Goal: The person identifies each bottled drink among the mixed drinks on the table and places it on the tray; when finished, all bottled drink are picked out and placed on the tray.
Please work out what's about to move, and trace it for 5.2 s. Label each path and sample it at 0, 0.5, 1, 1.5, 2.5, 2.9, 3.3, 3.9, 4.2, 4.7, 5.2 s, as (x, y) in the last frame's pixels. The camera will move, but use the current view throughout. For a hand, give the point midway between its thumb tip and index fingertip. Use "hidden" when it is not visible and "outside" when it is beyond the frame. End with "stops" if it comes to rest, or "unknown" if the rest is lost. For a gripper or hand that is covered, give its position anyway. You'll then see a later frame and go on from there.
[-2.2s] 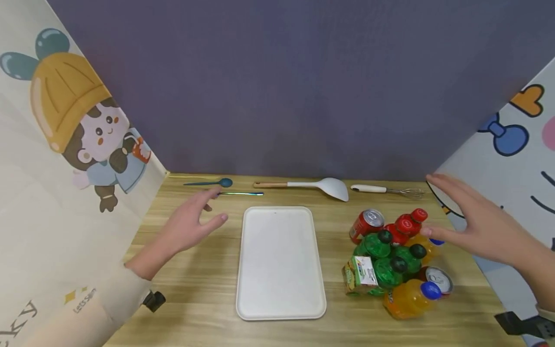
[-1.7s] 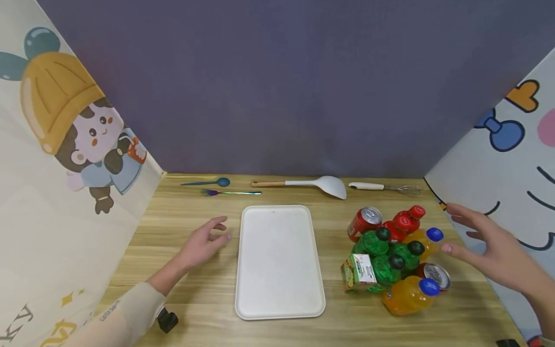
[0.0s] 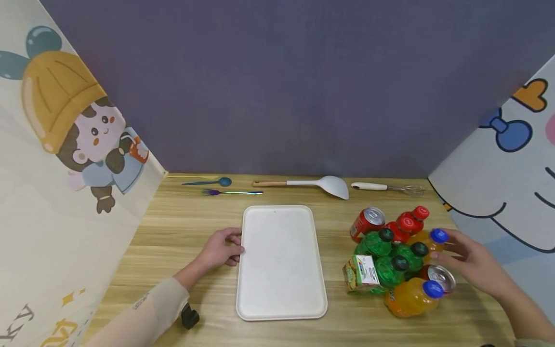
orange soda bottle with blue cap: (428, 243) (428, 242) (428, 242) (436, 241) (467, 218) (467, 201) (434, 189) (368, 180) (341, 184) (301, 191) (274, 198)
right hand: (439, 244) (438, 244) (440, 245) (452, 238) (489, 207) (489, 185) (454, 176) (383, 171) (350, 175) (304, 181) (274, 190)

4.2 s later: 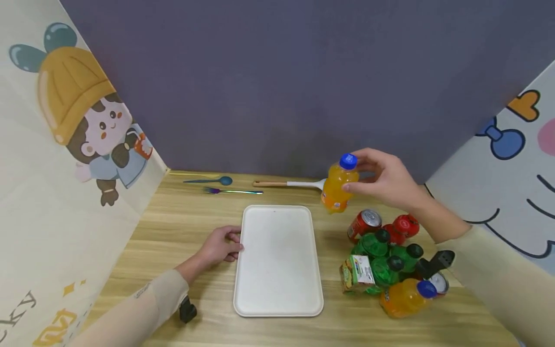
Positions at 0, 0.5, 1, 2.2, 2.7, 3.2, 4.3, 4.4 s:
orange soda bottle with blue cap: (340, 184) (300, 190) (274, 197) (254, 204) stops
right hand: (348, 175) (303, 180) (275, 188) (253, 195) (255, 195) (266, 184) (368, 177) (379, 180)

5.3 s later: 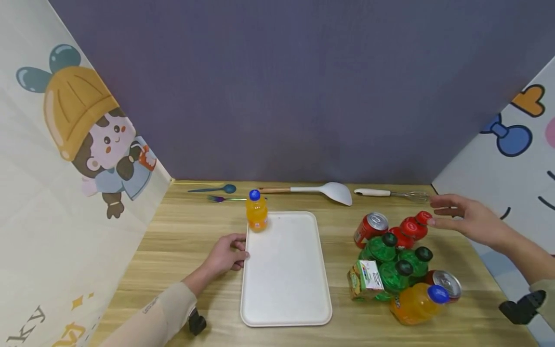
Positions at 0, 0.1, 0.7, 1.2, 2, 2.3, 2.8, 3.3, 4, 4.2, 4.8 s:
red cola bottle: (419, 225) (419, 225) (419, 223) (418, 223) (419, 223) (420, 224) (429, 215) (443, 183) (393, 161) (370, 163) (316, 181)
right hand: (435, 211) (435, 214) (425, 225) (423, 227) (420, 228) (422, 227) (438, 212) (454, 174) (405, 149) (379, 151) (318, 171)

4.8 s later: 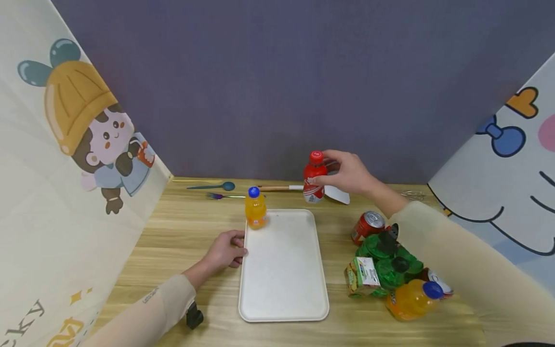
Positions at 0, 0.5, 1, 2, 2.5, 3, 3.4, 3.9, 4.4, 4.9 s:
red cola bottle: (315, 178) (287, 192) (280, 204) (276, 209) stops
right hand: (316, 169) (287, 185) (279, 197) (276, 203) (279, 203) (295, 193) (324, 186) (376, 196) (410, 212) (416, 224)

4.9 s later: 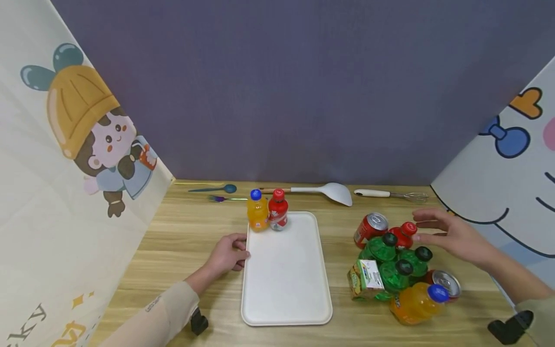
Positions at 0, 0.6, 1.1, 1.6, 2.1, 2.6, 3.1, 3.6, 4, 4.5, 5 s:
green soda bottle with dark cap: (415, 260) (415, 260) (415, 260) (414, 259) (416, 259) (416, 259) (417, 260) (424, 256) (428, 252) (443, 237) (428, 212)
right hand: (419, 226) (429, 242) (424, 256) (418, 259) (420, 259) (423, 259) (427, 256) (439, 247) (451, 238) (469, 222) (456, 197)

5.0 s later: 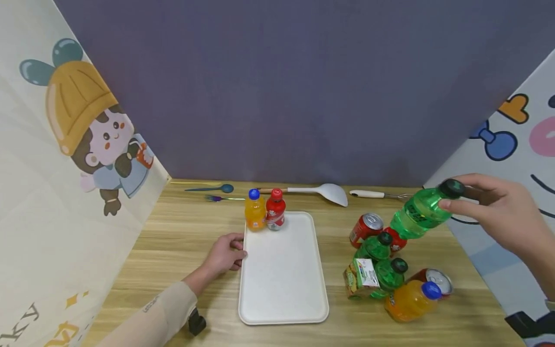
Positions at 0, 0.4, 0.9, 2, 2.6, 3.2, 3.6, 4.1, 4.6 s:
green soda bottle with dark cap: (423, 211) (383, 195) (336, 191) (300, 209) stops
right hand: (449, 197) (404, 178) (347, 178) (303, 197) (300, 202) (302, 200) (305, 200) (316, 200) (357, 200)

